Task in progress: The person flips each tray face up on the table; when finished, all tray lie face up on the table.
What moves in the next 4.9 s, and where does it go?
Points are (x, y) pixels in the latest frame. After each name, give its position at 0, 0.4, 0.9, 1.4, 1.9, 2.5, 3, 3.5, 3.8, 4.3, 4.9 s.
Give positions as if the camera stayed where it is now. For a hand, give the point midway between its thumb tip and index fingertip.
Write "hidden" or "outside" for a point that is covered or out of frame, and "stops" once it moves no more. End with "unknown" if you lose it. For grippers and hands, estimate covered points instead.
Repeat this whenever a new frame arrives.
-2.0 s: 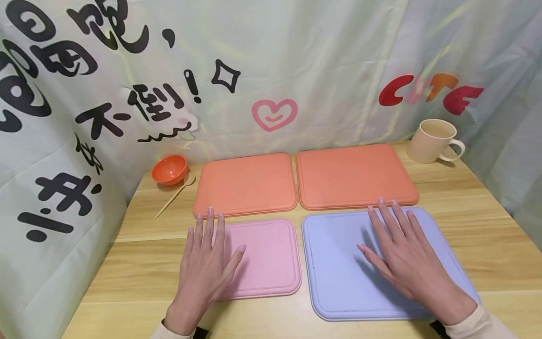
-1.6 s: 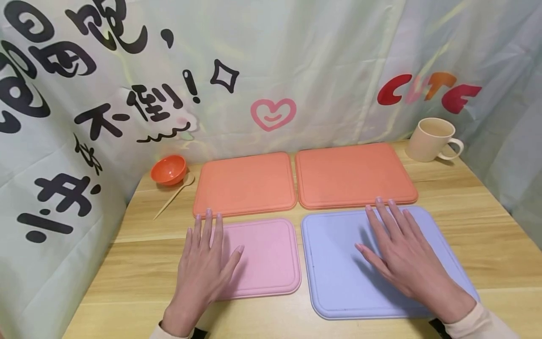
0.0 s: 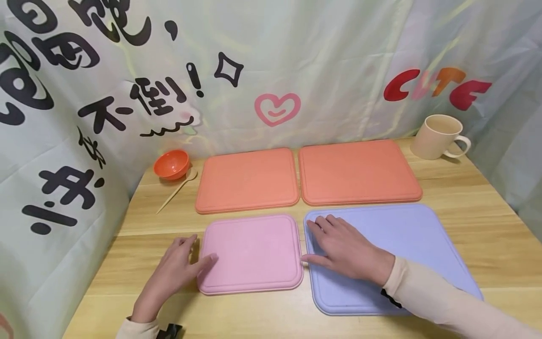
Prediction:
small pink tray: (252, 253) (252, 253) (251, 253) (249, 246) (245, 235) (241, 223) (239, 223) (238, 227) (242, 234) (249, 246) (251, 250)
left hand: (210, 247) (213, 251) (215, 250) (211, 245) (204, 236) (193, 223) (180, 226) (176, 233) (181, 234) (189, 239) (209, 239)
right hand: (311, 241) (302, 252) (299, 259) (294, 244) (294, 225) (295, 221) (295, 226) (298, 237) (297, 250) (298, 258) (307, 258)

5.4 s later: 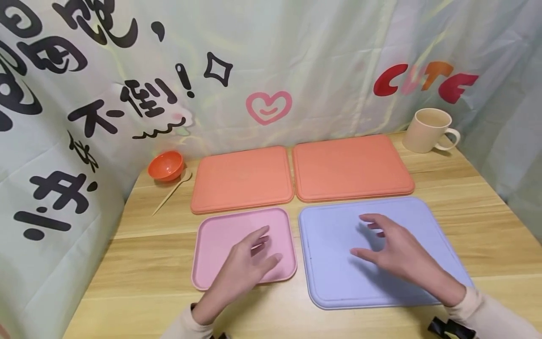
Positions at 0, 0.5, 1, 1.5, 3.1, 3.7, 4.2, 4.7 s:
large lavender-blue tray: (380, 251) (380, 251) (381, 252) (381, 247) (383, 207) (396, 212) (392, 232) (388, 242)
left hand: (277, 242) (319, 238) (318, 226) (312, 217) (300, 192) (307, 218) (308, 257) (318, 290)
right hand: (360, 236) (414, 227) (430, 220) (437, 211) (473, 186) (494, 205) (498, 216) (471, 229)

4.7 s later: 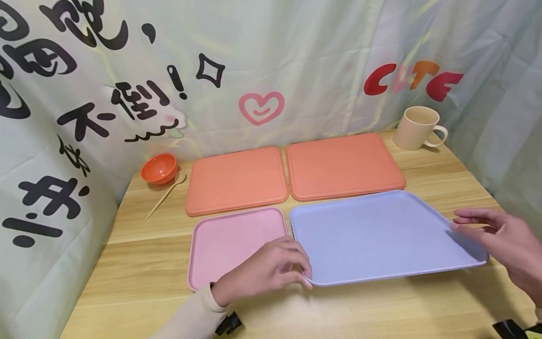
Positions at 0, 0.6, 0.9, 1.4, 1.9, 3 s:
large lavender-blue tray: (381, 237) (373, 246) stops
left hand: (314, 287) (316, 305) (327, 280) (302, 193) (315, 184) (298, 156)
right hand: (459, 222) (449, 237) (449, 229) (424, 191) (398, 171) (398, 145)

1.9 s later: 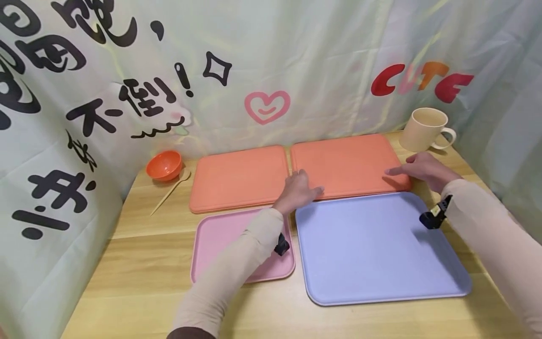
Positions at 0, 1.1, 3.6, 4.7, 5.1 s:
larger orange tray: (350, 167) (350, 163) (354, 141) (351, 162) (349, 164)
left hand: (319, 184) (303, 156) (287, 142) (298, 172) (298, 174)
right hand: (404, 172) (405, 146) (432, 120) unknown

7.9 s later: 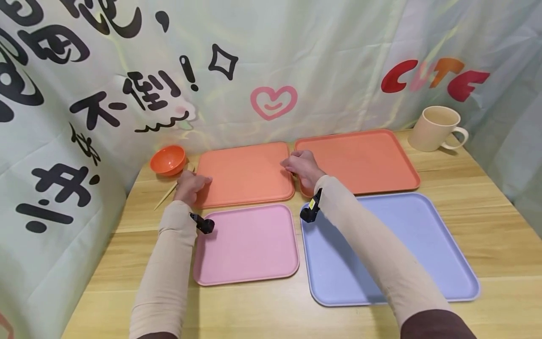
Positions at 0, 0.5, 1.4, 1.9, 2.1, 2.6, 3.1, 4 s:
smaller orange tray: (245, 174) (243, 170) (236, 150) (233, 145) (231, 145) (231, 146) (230, 153) (241, 169)
left hand: (207, 178) (203, 172) (191, 153) (179, 150) (176, 150) (173, 152) (173, 160) (184, 169)
right hand: (291, 158) (291, 153) (291, 133) (288, 128) (287, 128) (288, 134) (290, 145) (297, 172)

